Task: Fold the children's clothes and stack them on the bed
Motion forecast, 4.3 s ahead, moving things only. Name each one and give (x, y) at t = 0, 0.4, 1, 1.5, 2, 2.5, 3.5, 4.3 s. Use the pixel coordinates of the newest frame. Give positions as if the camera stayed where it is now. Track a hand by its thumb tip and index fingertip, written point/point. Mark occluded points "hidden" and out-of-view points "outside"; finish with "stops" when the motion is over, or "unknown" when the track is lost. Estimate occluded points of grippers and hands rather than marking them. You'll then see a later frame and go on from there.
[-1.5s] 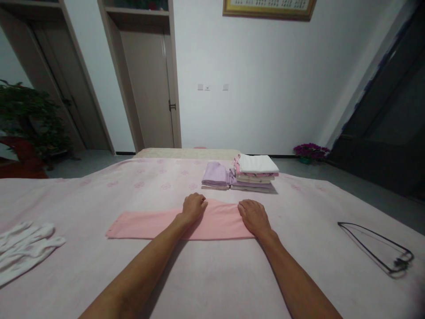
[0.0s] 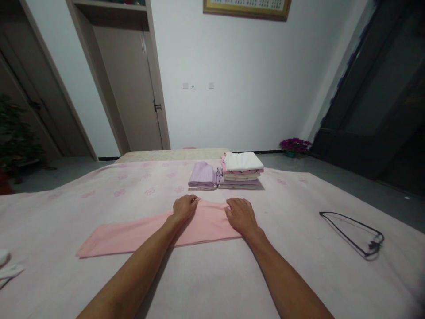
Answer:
left hand: (198, 199)/(197, 201) (207, 207)/(210, 204) (199, 223)/(203, 211) (192, 233)/(198, 218) (105, 220)/(107, 224) unknown
right hand: (229, 208)/(228, 203) (227, 207)/(227, 196) (220, 213)/(222, 200) (215, 219)/(218, 204) (216, 218)/(217, 206) (233, 208)/(234, 200) (239, 208)/(239, 201) (210, 238)/(209, 240)

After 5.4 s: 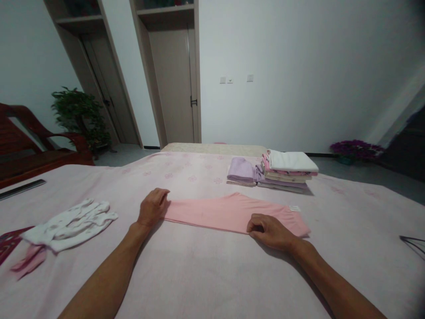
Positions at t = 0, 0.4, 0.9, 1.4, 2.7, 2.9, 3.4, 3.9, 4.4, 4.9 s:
left hand: (168, 198)/(170, 195) (193, 215)/(194, 203) (176, 208)/(175, 197) (168, 203)/(166, 194) (157, 202)/(154, 199) (158, 203)/(154, 206) (174, 212)/(175, 217) (177, 217)/(180, 218) (174, 209)/(176, 206) (180, 203)/(177, 206)
right hand: (255, 234)/(252, 235) (257, 236)/(251, 236) (257, 218)/(253, 206) (273, 214)/(275, 203) (274, 213)/(273, 204) (272, 212)/(268, 205) (200, 210)/(198, 205) (184, 213)/(182, 203) (187, 202)/(191, 203) (185, 200)/(188, 202)

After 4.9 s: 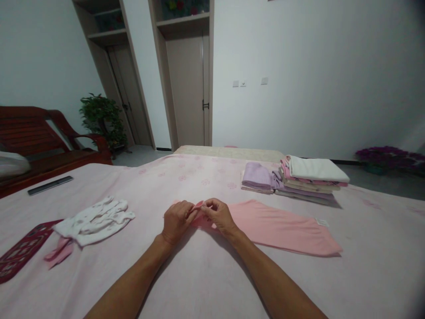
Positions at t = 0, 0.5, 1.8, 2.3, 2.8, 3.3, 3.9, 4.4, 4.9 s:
left hand: (196, 208)/(193, 211) (175, 201)/(172, 210) (173, 208)/(168, 210) (169, 205)/(167, 205) (194, 218)/(195, 206) (189, 214)/(192, 211) (174, 203)/(170, 207) (172, 204)/(170, 202) (170, 204)/(169, 202)
right hand: (202, 205)/(205, 207) (246, 211)/(241, 208) (282, 219)/(280, 212) (286, 220)/(283, 212) (258, 240)/(250, 225) (256, 238)/(255, 243) (257, 237)/(257, 242) (278, 243)/(271, 243) (322, 252)/(308, 247)

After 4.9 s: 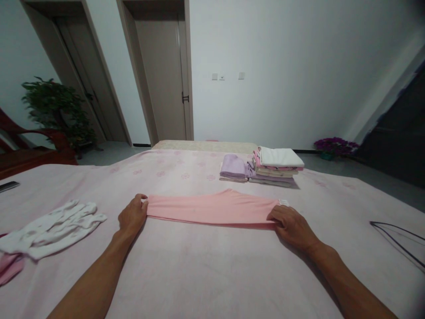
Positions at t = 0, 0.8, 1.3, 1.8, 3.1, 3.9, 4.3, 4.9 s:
left hand: (147, 200)/(146, 199) (191, 210)/(191, 197) (172, 207)/(171, 195) (198, 207)/(201, 201) (239, 211)/(237, 196) unknown
right hand: (281, 225)/(271, 223) (235, 211)/(230, 200) (258, 209)/(257, 198) (240, 213)/(237, 203) (256, 213)/(251, 211) (254, 209)/(256, 199) stops

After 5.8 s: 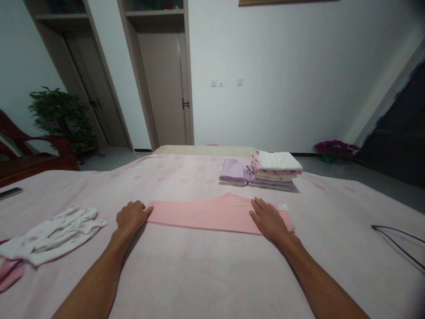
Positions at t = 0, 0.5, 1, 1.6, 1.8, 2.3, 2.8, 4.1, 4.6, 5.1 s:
pink children's pants: (212, 214) (214, 214) (230, 211) (233, 212) (233, 213) (238, 213) (242, 214) (246, 216) stops
left hand: (151, 206)/(143, 210) (155, 200)/(151, 206) (201, 208)/(199, 205) (221, 226)/(221, 213) (221, 226)/(222, 211) (210, 225)/(214, 207) (204, 225)/(214, 214) (219, 228)/(224, 229) (223, 234)/(227, 232) (213, 206)/(210, 200)
right hand: (252, 213)/(252, 202) (252, 213)/(252, 203) (222, 217)/(216, 216) (223, 224)/(221, 223) (224, 220)/(220, 221) (238, 205)/(236, 200) (263, 209)/(252, 198) (287, 226)/(276, 208) (257, 214)/(256, 201) (271, 210)/(279, 199)

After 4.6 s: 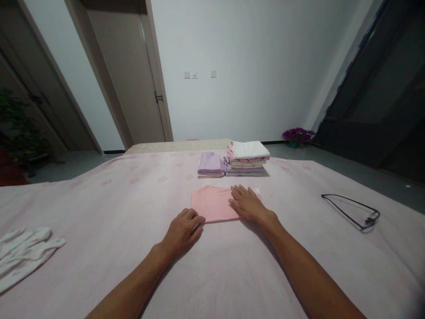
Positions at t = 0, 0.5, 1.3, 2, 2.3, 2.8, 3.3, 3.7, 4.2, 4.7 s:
pink children's pants: (224, 204) (223, 205) (203, 210) (202, 209) (203, 209) (200, 209) (200, 209) (200, 209) (201, 208) (217, 205)
left hand: (201, 225)/(205, 223) (191, 200)/(188, 194) (173, 201)/(172, 192) (188, 215)/(185, 202) (187, 214)/(185, 202) (189, 217)/(188, 202) (188, 217)/(185, 201) (170, 208)/(165, 204) (171, 204)/(169, 210) (212, 195)/(211, 194)
right hand: (233, 201)/(232, 189) (246, 195)/(252, 184) (230, 197)/(233, 183) (229, 198)/(229, 198) (229, 196)/(230, 197) (228, 197)/(226, 192) (211, 214)/(211, 199) (212, 213)/(212, 198) (202, 223)/(199, 208) (208, 202)/(205, 195)

